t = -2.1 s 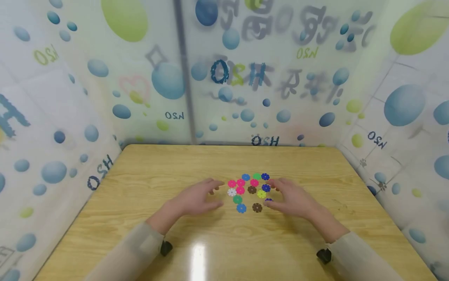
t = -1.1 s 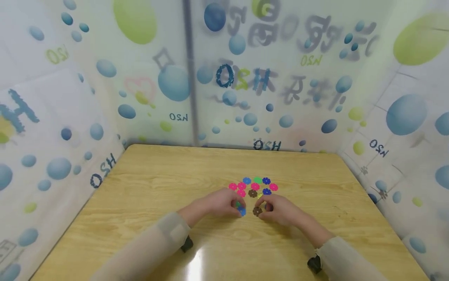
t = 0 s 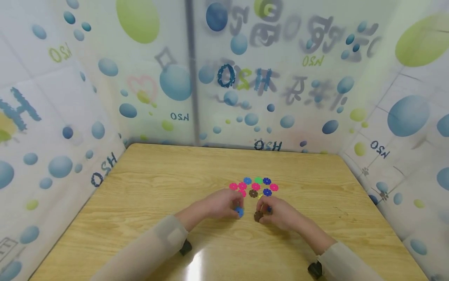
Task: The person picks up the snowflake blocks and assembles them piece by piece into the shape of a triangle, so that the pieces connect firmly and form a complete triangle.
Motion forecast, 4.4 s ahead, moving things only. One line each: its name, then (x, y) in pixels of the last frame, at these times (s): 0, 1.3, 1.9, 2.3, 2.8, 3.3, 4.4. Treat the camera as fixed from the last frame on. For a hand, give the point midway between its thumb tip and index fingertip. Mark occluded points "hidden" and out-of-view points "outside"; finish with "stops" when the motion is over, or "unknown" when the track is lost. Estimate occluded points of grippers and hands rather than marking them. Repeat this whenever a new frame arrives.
light blue snowflake block: (239, 212) (238, 189) (240, 191) (241, 193) (240, 191) (239, 192) (235, 191)
brown snowflake block: (258, 215) (250, 189) (249, 190) (248, 192) (249, 190) (248, 191) (243, 192)
left hand: (237, 213) (234, 186) (237, 188) (237, 189) (241, 192) stops
right hand: (256, 217) (248, 189) (245, 192) (245, 194) (246, 193) (246, 193) (267, 208)

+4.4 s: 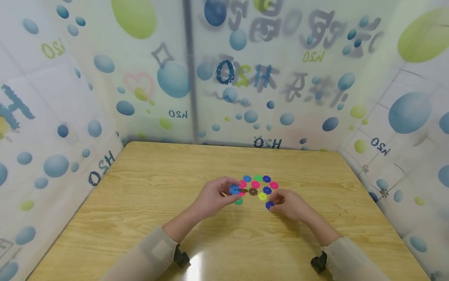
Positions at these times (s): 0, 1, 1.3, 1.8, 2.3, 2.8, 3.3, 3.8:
dark blue snowflake block: (269, 205) (254, 193) (253, 193) (252, 193) (249, 195) (247, 195) stops
right hand: (266, 206) (254, 192) (252, 192) (250, 192) (249, 194) (249, 195) (250, 195) (266, 189)

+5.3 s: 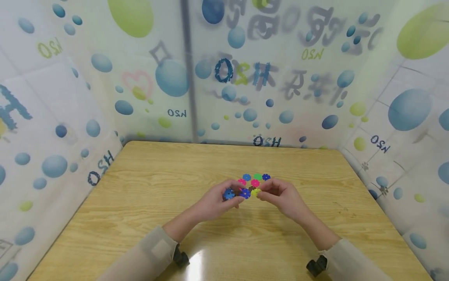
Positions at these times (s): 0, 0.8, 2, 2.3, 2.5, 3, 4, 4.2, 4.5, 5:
yellow snowflake block: (256, 193) (252, 197) (249, 199) (249, 200) (250, 199) (249, 199) stops
pink snowflake block: (273, 183) (273, 183) (273, 183) (273, 183) (273, 183) (274, 184) (263, 192) (261, 195) (259, 196) (257, 198)
right hand: (255, 193) (251, 198) (262, 195) (271, 186) (271, 183) (271, 184) (259, 191) (256, 192) (256, 192) (253, 195)

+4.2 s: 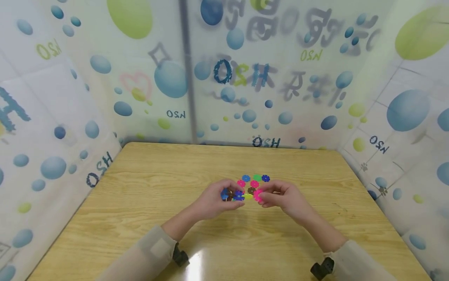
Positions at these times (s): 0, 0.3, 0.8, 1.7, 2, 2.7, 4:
light blue snowflake block: (225, 194) (225, 194) (225, 195) (223, 187) (227, 182) (234, 180) (235, 183)
yellow snowflake block: (248, 196) (248, 196) (247, 197) (246, 198) (246, 198) (241, 204) (236, 207)
pink snowflake block: (260, 196) (259, 197) (256, 199) (252, 203) (251, 203) (242, 211) (236, 216)
left hand: (240, 198) (240, 198) (239, 199) (232, 186) (228, 182) (234, 180) (234, 184)
right hand: (256, 193) (255, 193) (252, 196) (249, 199) (248, 202) (240, 211) (264, 188)

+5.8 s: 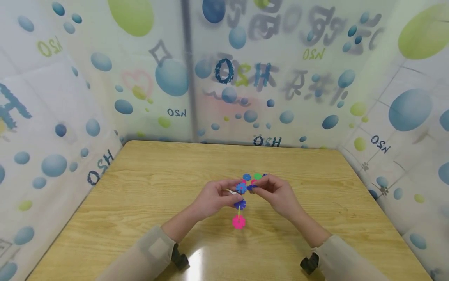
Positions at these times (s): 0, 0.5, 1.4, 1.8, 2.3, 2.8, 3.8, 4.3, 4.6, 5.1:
light blue snowflake block: (241, 188) (241, 187) (240, 191) (241, 190) (240, 189) (235, 188) (234, 188) (232, 184) stops
dark blue snowflake block: (241, 205) (240, 204) (239, 207) (241, 206) (241, 209) (236, 207) (235, 208) (232, 203) stops
yellow snowflake block: (239, 213) (239, 212) (236, 216) (242, 216) (242, 218) (238, 217) (236, 218) (232, 213) stops
pink snowflake block: (239, 222) (238, 222) (235, 224) (241, 226) (242, 227) (238, 225) (237, 226) (232, 223) stops
dark blue snowflake block: (251, 187) (249, 188) (248, 191) (249, 190) (249, 192) (245, 189) stops
dark blue snowflake block: (266, 177) (266, 177) (266, 177) (266, 177) (266, 177) (266, 177) (267, 177) (271, 179) (261, 182) (252, 190)
right hand: (249, 189) (249, 189) (247, 193) (248, 191) (247, 194) (255, 189) (264, 178) (269, 179) (260, 180) (250, 188)

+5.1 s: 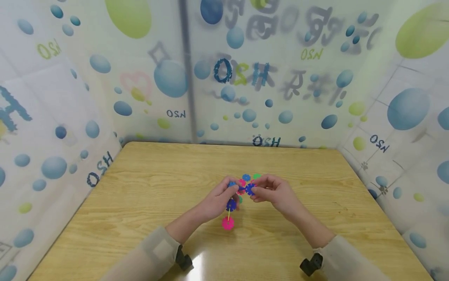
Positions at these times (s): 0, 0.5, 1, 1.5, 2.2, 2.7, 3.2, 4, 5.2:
light blue snowflake block: (232, 184) (232, 185) (232, 187) (230, 190) (230, 190) (224, 187) stops
dark blue snowflake block: (241, 188) hidden hidden hidden (237, 191) stops
dark blue snowflake block: (250, 190) (248, 190) (246, 192) (244, 192) (245, 191) (239, 186) stops

